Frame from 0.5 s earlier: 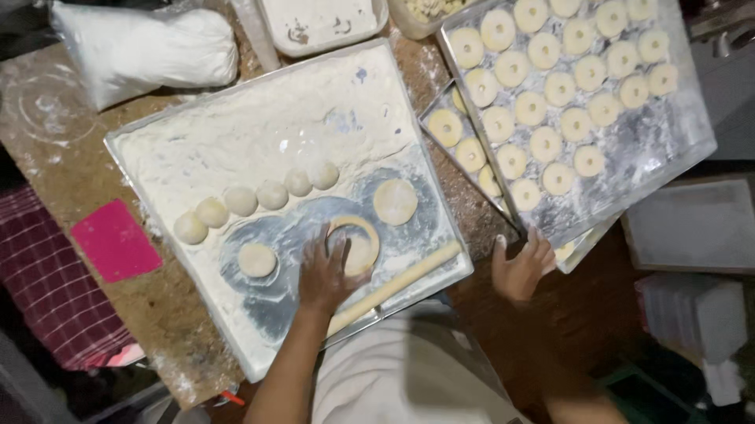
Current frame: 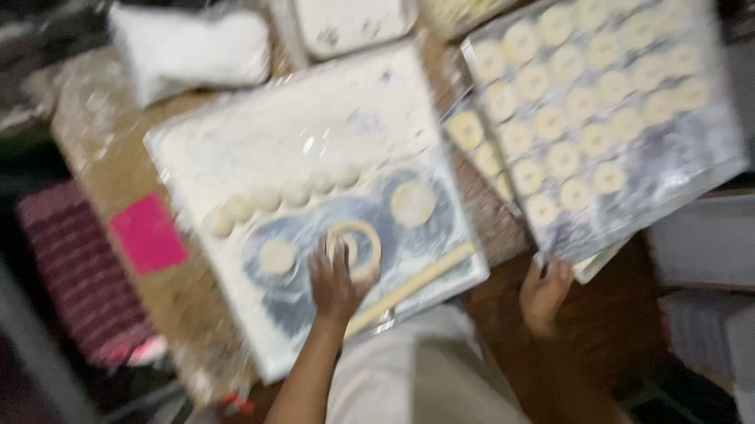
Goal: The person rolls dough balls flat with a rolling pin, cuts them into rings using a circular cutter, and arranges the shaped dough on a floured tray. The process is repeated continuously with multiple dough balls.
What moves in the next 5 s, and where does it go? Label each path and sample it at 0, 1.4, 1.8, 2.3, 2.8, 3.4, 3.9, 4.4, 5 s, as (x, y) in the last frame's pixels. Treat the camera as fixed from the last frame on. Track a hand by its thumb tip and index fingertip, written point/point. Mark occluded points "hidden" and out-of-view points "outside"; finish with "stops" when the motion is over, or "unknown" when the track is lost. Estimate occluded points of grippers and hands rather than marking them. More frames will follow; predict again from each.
cream ring cutter: (352, 251) (419, 198) (418, 220) (436, 215) (419, 205) (419, 210) (327, 291) (301, 318) (300, 324)
flat dough disc: (413, 203) (427, 193) (420, 217) (444, 220) (422, 202) (413, 209) stops
left hand: (382, 278)/(342, 246) (440, 224)/(432, 187) (439, 247)/(427, 207) (457, 250)/(443, 206) (446, 233)/(421, 196) (446, 238)/(417, 205) (361, 322)/(305, 292) (348, 352)/(333, 314) (395, 319)/(401, 315)
right hand: (538, 265)/(541, 264) (558, 264)/(558, 255) (552, 271)/(553, 263) (485, 219)/(484, 213) (473, 216)/(473, 190) (474, 224)/(476, 197) (419, 350)/(406, 326) (385, 345)/(386, 335) (416, 286)/(374, 306)

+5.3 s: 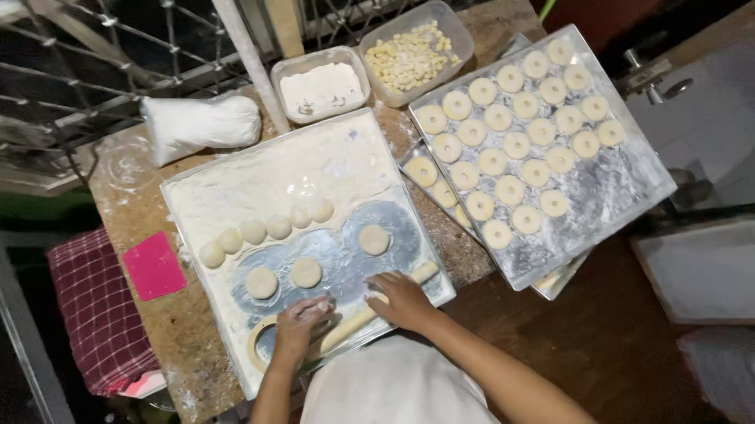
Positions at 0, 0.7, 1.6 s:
left hand: (327, 313)/(329, 306) (249, 294)/(254, 287) (260, 288)/(264, 282)
right hand: (368, 305)/(367, 288) (381, 318)/(389, 318) (381, 318)/(389, 315)

